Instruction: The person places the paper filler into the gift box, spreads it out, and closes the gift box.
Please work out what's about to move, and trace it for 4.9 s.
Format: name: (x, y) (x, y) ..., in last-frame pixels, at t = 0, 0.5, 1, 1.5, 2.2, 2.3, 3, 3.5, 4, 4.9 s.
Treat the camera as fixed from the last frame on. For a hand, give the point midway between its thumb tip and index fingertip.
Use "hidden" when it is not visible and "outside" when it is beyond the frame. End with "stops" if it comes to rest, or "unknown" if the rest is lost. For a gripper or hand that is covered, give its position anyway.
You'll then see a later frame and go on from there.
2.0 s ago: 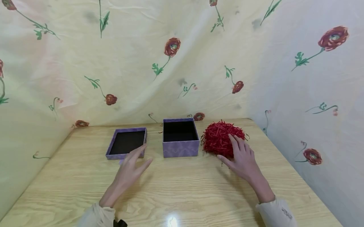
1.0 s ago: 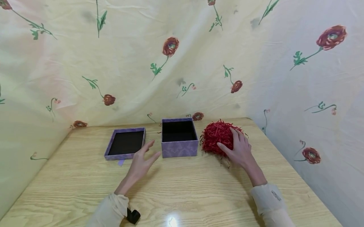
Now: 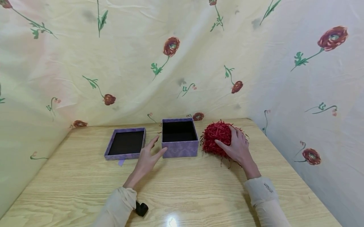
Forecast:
red shredded paper filler: (221, 138) (221, 138) (220, 138) (220, 138) (221, 138) (221, 138) (221, 137) (222, 137) (223, 135) (220, 127)
right hand: (229, 133) (228, 133) (227, 134) (227, 135) (229, 138) (230, 138) (232, 137) (233, 136) (237, 134) (235, 126)

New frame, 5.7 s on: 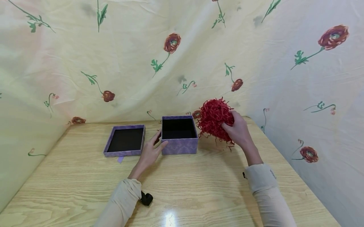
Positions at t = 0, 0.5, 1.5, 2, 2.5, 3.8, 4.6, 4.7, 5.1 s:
red shredded paper filler: (216, 119) (208, 117) (194, 117) (187, 118) (184, 119) (183, 122) (182, 123) (182, 123) (179, 124)
right hand: (230, 118) (223, 116) (207, 116) (200, 116) (194, 117) (187, 121) (194, 114) (193, 115) (187, 120)

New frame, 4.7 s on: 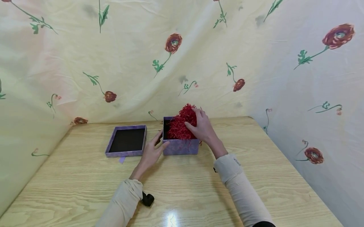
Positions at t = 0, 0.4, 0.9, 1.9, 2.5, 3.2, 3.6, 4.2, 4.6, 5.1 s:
red shredded paper filler: (184, 124) (180, 124) (179, 124) stops
right hand: (194, 115) (188, 120) (184, 122) (181, 125) (182, 127) (181, 128) (181, 126) (181, 133) stops

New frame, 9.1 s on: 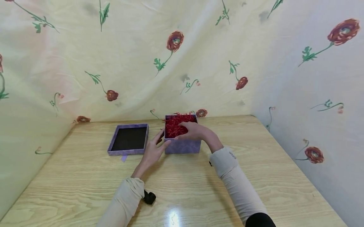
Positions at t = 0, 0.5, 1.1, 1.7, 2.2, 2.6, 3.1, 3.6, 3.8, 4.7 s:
right hand: (183, 131) (183, 130) (181, 119) (179, 125) (178, 131) (180, 131) (179, 128) (174, 123) (173, 125) (175, 130)

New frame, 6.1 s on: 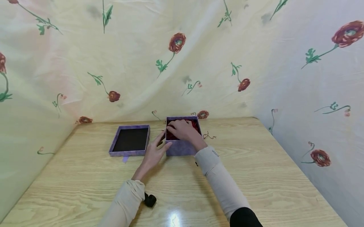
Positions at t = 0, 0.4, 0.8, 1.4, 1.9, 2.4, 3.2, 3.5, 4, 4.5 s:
loose red paper strand: (210, 136) (210, 136) (210, 136) (207, 136) (209, 135) (199, 121) hidden hidden hidden hidden
left hand: (173, 136) (174, 136) (174, 136) (174, 136) (174, 136) (174, 135) (174, 136) (174, 136) (159, 129) (132, 127)
right hand: (173, 127) (201, 114) (215, 129) (213, 137) (216, 135) (207, 123) (191, 126) (189, 126) (177, 126) (160, 131)

